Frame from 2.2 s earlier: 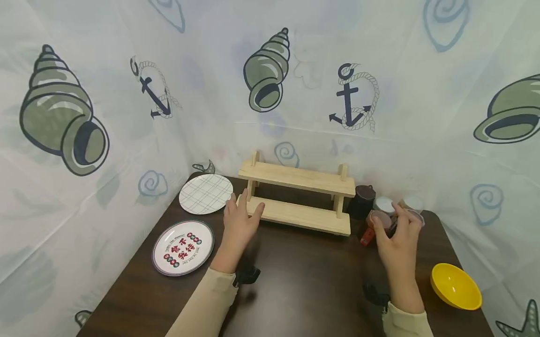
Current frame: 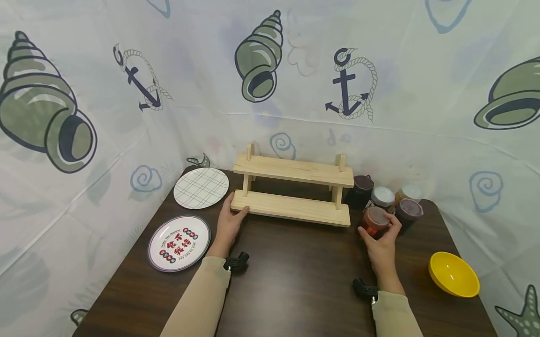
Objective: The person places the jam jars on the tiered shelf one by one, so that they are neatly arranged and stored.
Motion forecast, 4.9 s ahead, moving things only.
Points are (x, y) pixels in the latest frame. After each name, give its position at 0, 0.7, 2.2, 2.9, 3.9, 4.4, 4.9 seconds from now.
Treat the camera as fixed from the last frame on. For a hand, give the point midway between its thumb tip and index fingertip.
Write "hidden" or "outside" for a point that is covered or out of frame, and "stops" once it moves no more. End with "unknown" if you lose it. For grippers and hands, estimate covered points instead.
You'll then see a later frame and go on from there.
red jam jar with orange label: (373, 223) (376, 226) (321, 181) (285, 163) (263, 154) stops
right hand: (365, 220) (379, 218) (318, 178) (278, 160) (259, 153) (259, 156) (259, 170)

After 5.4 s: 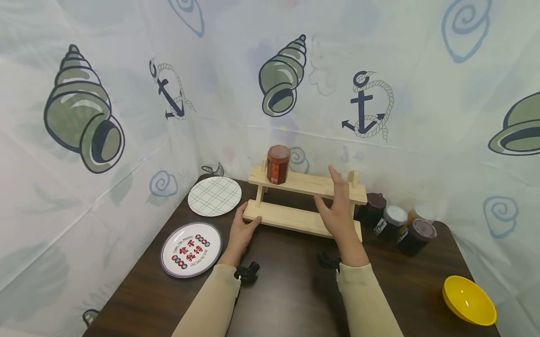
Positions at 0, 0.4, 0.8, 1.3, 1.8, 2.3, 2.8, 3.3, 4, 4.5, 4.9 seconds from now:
dark jam jar with purple lid and white label: (416, 237) (416, 237) (416, 237) (416, 237) (419, 234) (417, 232) (417, 232) (417, 234) (429, 234) (428, 232) (430, 228)
right hand: (315, 182) (347, 188) (384, 207) (421, 222) (414, 226) (409, 227) (408, 229) (409, 230) (429, 232) (431, 233) (434, 229)

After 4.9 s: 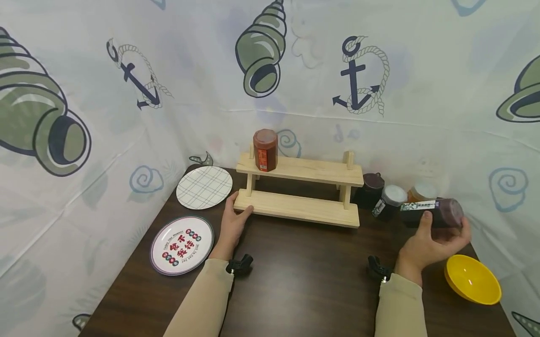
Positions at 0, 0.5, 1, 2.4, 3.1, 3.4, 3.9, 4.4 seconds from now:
dark jam jar with purple lid and white label: (431, 213) (403, 198) (363, 184) (306, 158) stops
right hand: (436, 214) (404, 200) (359, 181) (301, 158) (301, 157) (301, 157) (309, 162) (321, 178)

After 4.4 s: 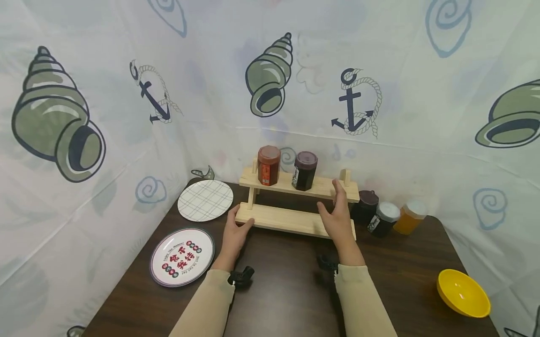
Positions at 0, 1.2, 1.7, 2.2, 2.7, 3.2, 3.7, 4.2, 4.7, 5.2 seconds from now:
dark jam jar with white lid: (383, 219) (383, 219) (386, 218) (386, 223) (386, 223) (388, 225) (401, 220) (376, 206) (353, 192) (344, 182)
right hand: (321, 191) (383, 219) (377, 219) (381, 221) (380, 222) (380, 223) (395, 222) (372, 208) (347, 190) (339, 178)

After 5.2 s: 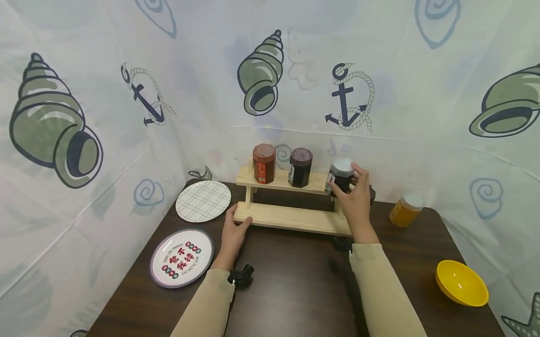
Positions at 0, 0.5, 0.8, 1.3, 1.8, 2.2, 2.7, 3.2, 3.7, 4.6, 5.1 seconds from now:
dark maroon jam jar with dark lid: (371, 196) (371, 196) (371, 196) (371, 196) (371, 196) (371, 196) (371, 196) (357, 200) (363, 205) (368, 208) (373, 207)
right hand: (334, 174) (330, 171) (329, 170) (329, 170) (336, 183) (364, 198) (368, 206) (356, 204) (361, 208) (364, 209) (367, 208)

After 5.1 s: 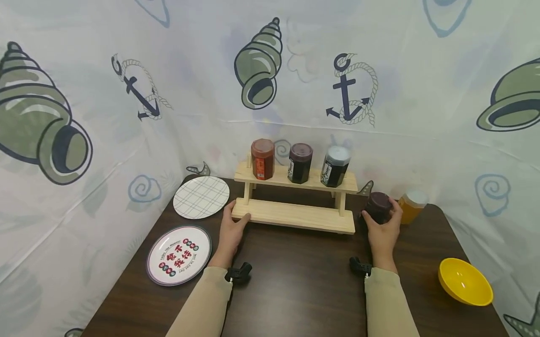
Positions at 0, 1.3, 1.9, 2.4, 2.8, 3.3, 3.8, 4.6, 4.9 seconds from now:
dark maroon jam jar with dark lid: (376, 208) (359, 211) (333, 209) (316, 206) (301, 206) stops
right hand: (369, 205) (358, 204) (328, 205) (311, 202) (298, 205) (297, 205) (297, 205) (378, 205) (404, 214)

